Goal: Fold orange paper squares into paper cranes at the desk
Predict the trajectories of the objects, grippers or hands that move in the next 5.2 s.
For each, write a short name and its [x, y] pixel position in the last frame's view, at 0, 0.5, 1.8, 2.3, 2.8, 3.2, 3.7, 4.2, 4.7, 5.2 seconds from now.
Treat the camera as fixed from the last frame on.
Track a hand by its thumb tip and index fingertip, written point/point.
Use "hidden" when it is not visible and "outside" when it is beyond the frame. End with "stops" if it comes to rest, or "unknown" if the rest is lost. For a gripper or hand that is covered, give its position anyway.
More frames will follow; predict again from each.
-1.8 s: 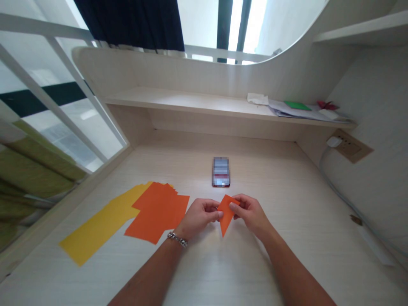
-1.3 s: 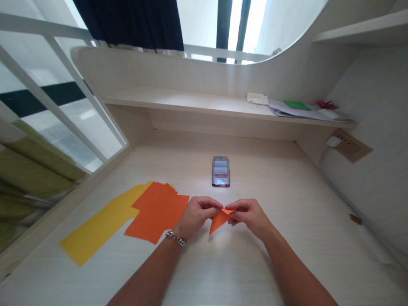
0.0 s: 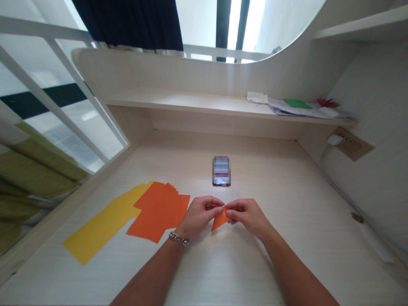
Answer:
left hand: [224, 210]/[225, 207] [225, 211]/[226, 207] [227, 208]/[228, 212] [225, 207]/[226, 209] [226, 208]/[227, 210] [226, 207]/[226, 210] [228, 209]/[229, 210] [228, 210]/[229, 207] [224, 204]/[224, 210] [223, 201]/[224, 204]
right hand: [226, 214]/[223, 211] [226, 213]/[223, 211] [231, 206]/[231, 203] [229, 206]/[228, 206] [230, 204]/[229, 208] [230, 202]/[228, 208] [227, 204]/[228, 209] [226, 206]/[226, 210] [227, 205]/[226, 209] [229, 202]/[228, 205]

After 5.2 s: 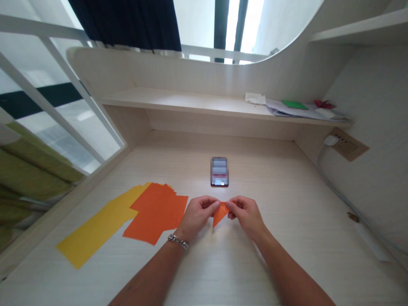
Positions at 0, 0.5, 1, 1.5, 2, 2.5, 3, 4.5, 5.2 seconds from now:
folded orange origami paper: [220, 212] [219, 211] [221, 217] [216, 209] [216, 210] [216, 210] [219, 218] [209, 205] [219, 215]
left hand: [220, 202]/[222, 205] [219, 201]/[220, 205] [221, 206]/[221, 211] [213, 201]/[213, 204] [215, 202]/[215, 205] [215, 201]/[215, 204] [220, 208]/[222, 213] [209, 198]/[209, 201] [217, 200]/[219, 205]
right hand: [227, 203]/[226, 206] [227, 202]/[226, 206] [225, 209]/[226, 215] [230, 208]/[230, 213] [227, 209]/[228, 212] [227, 209]/[230, 214] [226, 213]/[226, 216] [236, 211]/[233, 212] [226, 209]/[228, 214]

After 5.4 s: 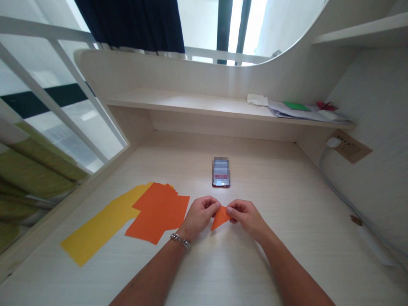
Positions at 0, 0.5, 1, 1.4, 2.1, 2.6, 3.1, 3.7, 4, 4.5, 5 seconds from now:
folded orange origami paper: [221, 217] [225, 209] [225, 201] [224, 202] [223, 203] [223, 204] [222, 205] [223, 205] [226, 201] [230, 204] [228, 207]
left hand: [222, 204]/[221, 209] [229, 218]/[227, 200] [226, 208]/[225, 196] [226, 209]/[225, 197] [226, 209]/[225, 198] [226, 210]/[224, 198] [225, 209]/[224, 197] [224, 207]/[224, 197] [224, 204]/[223, 191] [223, 201]/[226, 196] [224, 204]/[228, 199]
right hand: [227, 210]/[228, 214] [231, 203]/[229, 202] [228, 204]/[226, 198] [226, 205]/[225, 200] [226, 205]/[225, 201] [226, 206]/[224, 202] [226, 205]/[224, 202] [226, 206]/[223, 201] [231, 204]/[225, 197] [231, 206]/[224, 199] [230, 206]/[226, 196]

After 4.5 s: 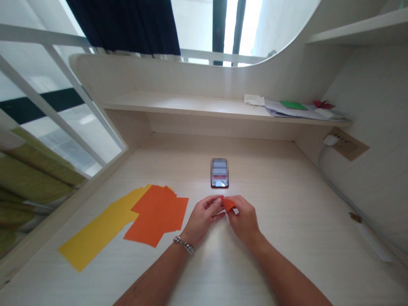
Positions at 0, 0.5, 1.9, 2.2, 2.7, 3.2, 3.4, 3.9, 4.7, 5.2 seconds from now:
folded orange origami paper: [228, 204] [226, 208] [224, 209] [223, 209] [224, 203] [224, 206] [224, 207] [224, 207] [223, 206] [224, 211]
left hand: [221, 202]/[224, 197] [221, 204]/[226, 200] [220, 203]/[224, 203] [220, 203]/[223, 204] [221, 205]/[221, 204] [225, 209]/[223, 211] [225, 208]/[224, 208] [225, 209]/[223, 209] [226, 209]/[225, 207] [224, 206]/[226, 204]
right hand: [229, 207]/[222, 200] [228, 207]/[224, 197] [228, 205]/[223, 201] [225, 204]/[223, 204] [226, 204]/[226, 200] [228, 204]/[231, 193] [227, 204]/[230, 193] [228, 202]/[230, 194] [228, 202]/[227, 195] [227, 203]/[223, 198]

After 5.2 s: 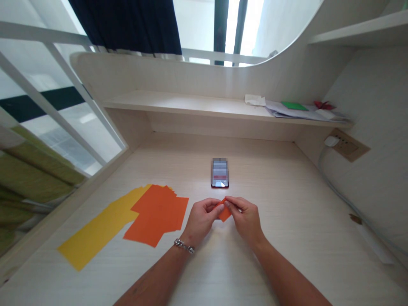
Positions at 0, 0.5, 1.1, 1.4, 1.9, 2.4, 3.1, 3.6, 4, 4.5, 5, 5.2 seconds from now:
folded orange origami paper: [225, 212] [225, 213] [222, 209] [223, 208] [221, 205] [220, 204] [227, 209] [227, 209] [227, 206] [227, 208] stops
left hand: [225, 206]/[226, 205] [225, 208]/[228, 206] [222, 205]/[223, 203] [222, 205]/[223, 203] [220, 202]/[219, 200] [219, 201]/[218, 199] [226, 210]/[225, 206] [223, 204]/[223, 202] [230, 212]/[226, 209] [224, 204]/[223, 208] [228, 213]/[226, 211] [227, 210]/[226, 211]
right hand: [228, 203]/[224, 199] [227, 204]/[223, 201] [226, 206]/[228, 198] [228, 202]/[231, 198] [224, 204]/[226, 208] [220, 209]/[223, 215] [229, 200]/[228, 203] [231, 198]/[229, 202] [233, 197]/[231, 201] [231, 198]/[229, 202] [230, 199]/[229, 202] [228, 201]/[227, 202]

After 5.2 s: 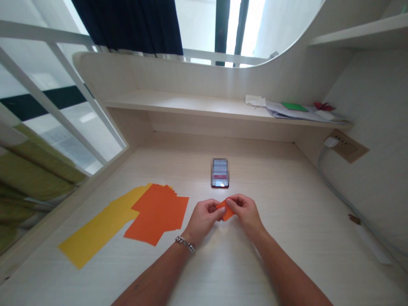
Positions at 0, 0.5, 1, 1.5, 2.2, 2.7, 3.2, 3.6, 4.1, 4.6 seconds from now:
folded orange origami paper: [226, 210] [222, 208] [224, 204] [222, 207] [221, 211] stops
left hand: [226, 209]/[226, 210] [221, 203]/[221, 202] [224, 198]/[224, 198] [223, 199]/[223, 199] [220, 205]/[222, 202] [218, 205]/[220, 202] [217, 206]/[219, 204] [220, 207]/[222, 205] [219, 203]/[222, 202] [221, 203]/[221, 206]
right hand: [228, 201]/[227, 201] [226, 205]/[227, 204] [229, 199]/[229, 199] [226, 199]/[227, 201] [225, 207]/[224, 205] [224, 208]/[223, 202] [226, 213]/[222, 207] [224, 208]/[221, 208] stops

